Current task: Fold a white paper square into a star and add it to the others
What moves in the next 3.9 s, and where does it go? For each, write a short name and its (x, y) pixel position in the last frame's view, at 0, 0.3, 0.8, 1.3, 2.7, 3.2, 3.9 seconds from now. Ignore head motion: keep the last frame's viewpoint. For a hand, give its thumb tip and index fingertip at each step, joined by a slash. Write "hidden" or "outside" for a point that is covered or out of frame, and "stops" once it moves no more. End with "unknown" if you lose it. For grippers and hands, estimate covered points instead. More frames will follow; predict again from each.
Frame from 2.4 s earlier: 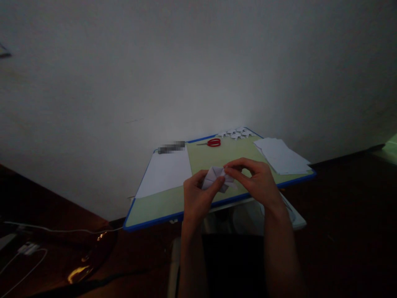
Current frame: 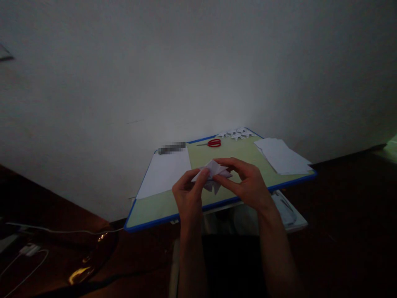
folded white paper: (213, 175) (213, 172) (214, 173) (212, 174) (211, 185) (210, 174) (206, 170)
left hand: (208, 170)/(205, 171) (212, 171)/(205, 168) (211, 171)/(204, 167) (205, 170)/(204, 170) (203, 175)/(204, 181) (209, 173)/(208, 174) (207, 172)/(193, 168)
right hand: (215, 177)/(213, 163) (216, 172)/(213, 162) (213, 171)/(214, 160) (214, 169)/(213, 165) (217, 173)/(221, 180) (216, 172)/(216, 167) (211, 180)/(211, 158)

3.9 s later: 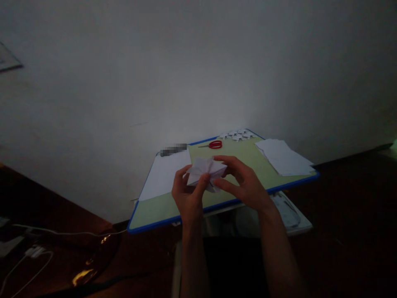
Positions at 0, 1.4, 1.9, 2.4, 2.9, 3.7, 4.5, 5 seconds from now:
folded white paper: (208, 172) (215, 177) (216, 182) (218, 179) (216, 177) (219, 180) (217, 180) (215, 179)
left hand: (208, 174)/(195, 170) (219, 177)/(209, 175) (223, 182)/(213, 170) (228, 182)/(218, 168) (221, 175)/(217, 167) (227, 179)/(220, 173) (218, 178)/(217, 167) (220, 177)/(217, 170)
right hand: (213, 182)/(212, 160) (225, 172)/(224, 167) (226, 180)/(222, 176) (226, 179)/(224, 177) (226, 170)/(221, 170) (225, 169)/(224, 168) (224, 167)/(221, 170) (223, 169)/(220, 164)

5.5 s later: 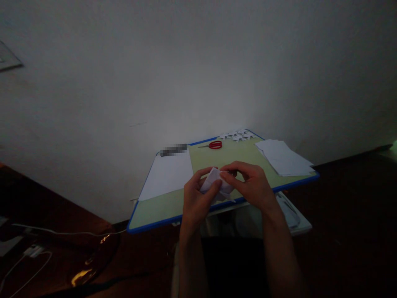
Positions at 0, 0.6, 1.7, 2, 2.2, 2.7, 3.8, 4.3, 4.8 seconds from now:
folded white paper: (217, 183) (217, 184) (210, 170) (212, 177) (214, 177) (218, 180) (216, 176) stops
left hand: (224, 179)/(216, 171) (224, 181)/(214, 172) (213, 172)/(203, 168) (216, 178)/(208, 171) (217, 179)/(206, 164) (225, 182)/(213, 165) (227, 182)/(216, 169) (223, 179)/(215, 169) (221, 178)/(213, 172)
right hand: (221, 174)/(219, 174) (221, 178)/(224, 181) (217, 171)/(220, 169) (225, 176)/(217, 168) (227, 178)/(219, 174) (228, 175)/(227, 177) (226, 173)/(228, 175) (225, 172)/(226, 173) (223, 172)/(224, 164)

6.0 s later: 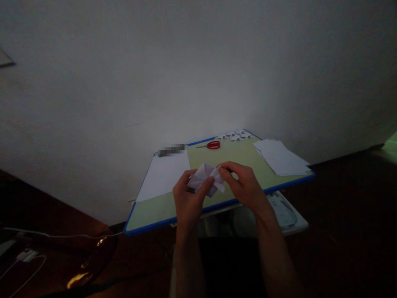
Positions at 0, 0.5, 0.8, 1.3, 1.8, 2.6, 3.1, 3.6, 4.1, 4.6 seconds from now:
folded white paper: (207, 178) (206, 179) (210, 183) (211, 186) (209, 184) (210, 187) (211, 188) (212, 181) (210, 179) (207, 182)
left hand: (214, 178)/(204, 175) (214, 179)/(204, 176) (218, 184)/(212, 181) (218, 189)/(211, 184) (217, 184)/(210, 181) (217, 188)/(214, 185) (215, 189)/(214, 185) (218, 186)/(212, 186) (216, 182)/(213, 182) (211, 184)/(209, 189)
right hand: (220, 170)/(216, 175) (215, 179)/(218, 180) (220, 184)/(220, 183) (224, 185)/(220, 188) (221, 184)/(217, 180) (219, 186)/(218, 189) (220, 182)/(219, 187) (221, 174)/(215, 169) (217, 179)/(221, 182) (219, 183)/(219, 186)

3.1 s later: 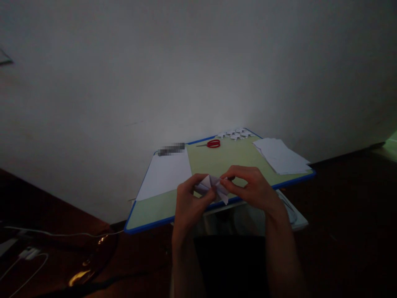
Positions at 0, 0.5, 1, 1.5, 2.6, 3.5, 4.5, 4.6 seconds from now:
folded white paper: (212, 187) (213, 179) (211, 177) (208, 181) (211, 182) (206, 170) (207, 179) (207, 179)
left hand: (216, 188)/(215, 184) (219, 184)/(213, 184) (217, 181)/(214, 181) (211, 183)/(210, 188) (214, 184)/(211, 191) (210, 175)/(195, 165) (217, 183)/(198, 171) (216, 183)/(197, 172)
right hand: (221, 181)/(220, 185) (222, 173)/(216, 168) (218, 178)/(222, 181) (220, 182)/(220, 185) (224, 181)/(225, 188) (213, 180)/(213, 153) stops

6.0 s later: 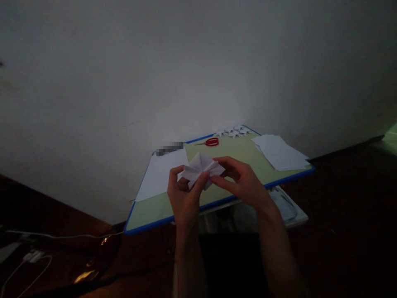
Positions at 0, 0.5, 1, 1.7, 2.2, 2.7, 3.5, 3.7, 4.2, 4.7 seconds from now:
folded white paper: (202, 169) (207, 170) (210, 173) (214, 163) (217, 159) (220, 172) (217, 173) (216, 174) (213, 168) (214, 168)
left hand: (208, 172)/(188, 171) (215, 175)/(196, 172) (216, 177)/(196, 173) (215, 172)/(188, 156) (220, 171)/(215, 160) (220, 181)/(220, 177) (216, 177)/(213, 177) (215, 177)/(211, 179) (215, 177)/(206, 172) (211, 177)/(206, 180)
right hand: (211, 179)/(209, 164) (215, 177)/(215, 176) (219, 179)/(222, 177) (219, 161)/(223, 163) (219, 159)/(221, 159) (224, 177)/(228, 175) (218, 176)/(227, 181) (217, 176)/(226, 181) (217, 170)/(222, 170) (219, 171)/(220, 171)

